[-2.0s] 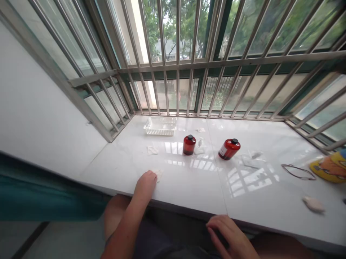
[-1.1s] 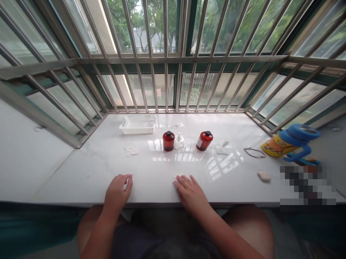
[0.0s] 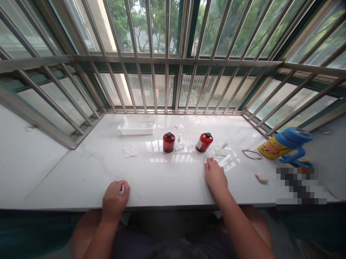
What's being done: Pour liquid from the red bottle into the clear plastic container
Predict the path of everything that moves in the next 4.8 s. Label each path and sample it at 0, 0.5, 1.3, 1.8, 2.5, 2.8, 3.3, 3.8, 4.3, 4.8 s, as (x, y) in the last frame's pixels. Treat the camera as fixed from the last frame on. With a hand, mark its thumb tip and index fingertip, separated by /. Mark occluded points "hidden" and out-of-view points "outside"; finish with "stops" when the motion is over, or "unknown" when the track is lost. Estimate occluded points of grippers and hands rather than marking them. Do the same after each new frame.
red bottle: (169, 143) (169, 143) (164, 146) (154, 162) (164, 171) stops
clear plastic container: (180, 146) (180, 146) (180, 146) (180, 146) (194, 181) (192, 179) (190, 178) stops
black bottle cap: (169, 135) (169, 135) (169, 135) (169, 135) (161, 167) stops
white pump top: (180, 139) (180, 139) hidden hidden (198, 174) (196, 171) stops
crumpled white tissue: (206, 161) (177, 166) (116, 177) stops
left hand: (126, 183)/(126, 186) (123, 185)/(125, 187) (119, 184)/(120, 182) (156, 170)/(146, 157) (164, 168)/(166, 163) (167, 167)/(159, 164) (168, 167)/(161, 163) (168, 167)/(162, 160) stops
right hand: (207, 163)/(207, 158) (130, 173)/(130, 165) (160, 143)/(162, 134) (173, 132)/(174, 126) (195, 174)/(196, 170) (192, 170)/(194, 168) (190, 170)/(190, 162) (190, 170)/(198, 173) (193, 171)/(193, 168) (191, 174)/(194, 166)

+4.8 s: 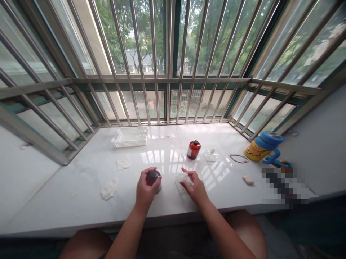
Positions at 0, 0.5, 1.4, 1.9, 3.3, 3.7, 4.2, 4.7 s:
black bottle cap: (152, 175) (152, 174) (152, 175) (152, 175) (147, 169) (125, 177) (125, 183) (126, 183)
white pump top: (186, 176) (185, 176) (185, 176) (185, 176) (186, 176) (188, 174) (197, 167) (189, 171)
left hand: (159, 176)/(154, 170) (159, 177)/(154, 171) (159, 177)/(153, 172) (159, 176)/(154, 169) (150, 171)/(148, 165) (130, 178)/(125, 176) (130, 182)/(126, 178) (157, 189)/(149, 171)
right hand: (181, 181)/(185, 174) (180, 181)/(181, 176) (181, 180)/(183, 175) (181, 181)/(183, 176) (182, 181)/(182, 175) (184, 179)/(184, 174) (196, 165)/(194, 165) (187, 170)/(190, 170)

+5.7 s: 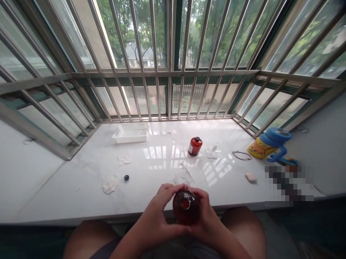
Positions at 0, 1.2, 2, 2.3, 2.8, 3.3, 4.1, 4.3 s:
red bottle: (186, 207) (211, 186) (188, 183) (182, 181) (185, 179) (186, 178) stops
clear plastic container: (181, 180) (180, 179) (164, 193) stops
left hand: (189, 233)/(184, 187) (183, 187)/(177, 172) (169, 204)/(162, 181) stops
right hand: (179, 225)/(191, 191) (204, 189)/(217, 177) (187, 188)/(188, 172) (185, 184)/(180, 172) (185, 183)/(176, 174) stops

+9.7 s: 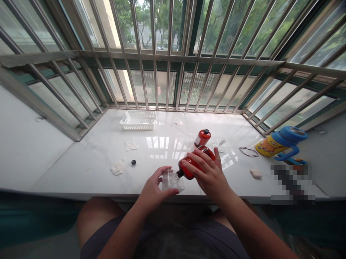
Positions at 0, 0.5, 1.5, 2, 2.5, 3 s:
red bottle: (196, 163) (196, 164) (192, 164) (204, 156) (213, 162) (225, 170)
clear plastic container: (172, 181) (173, 181) (172, 179) (155, 166) (145, 162) (145, 152)
left hand: (178, 190)/(171, 169) (178, 190)/(171, 169) (178, 190)/(170, 167) (158, 172)/(151, 156) (148, 167)/(140, 152) (148, 157)/(140, 145)
right hand: (195, 168)/(183, 163) (195, 167)/(183, 163) (193, 167)/(186, 159) (195, 163)/(207, 147) (204, 166)/(218, 152) (217, 170)/(232, 162)

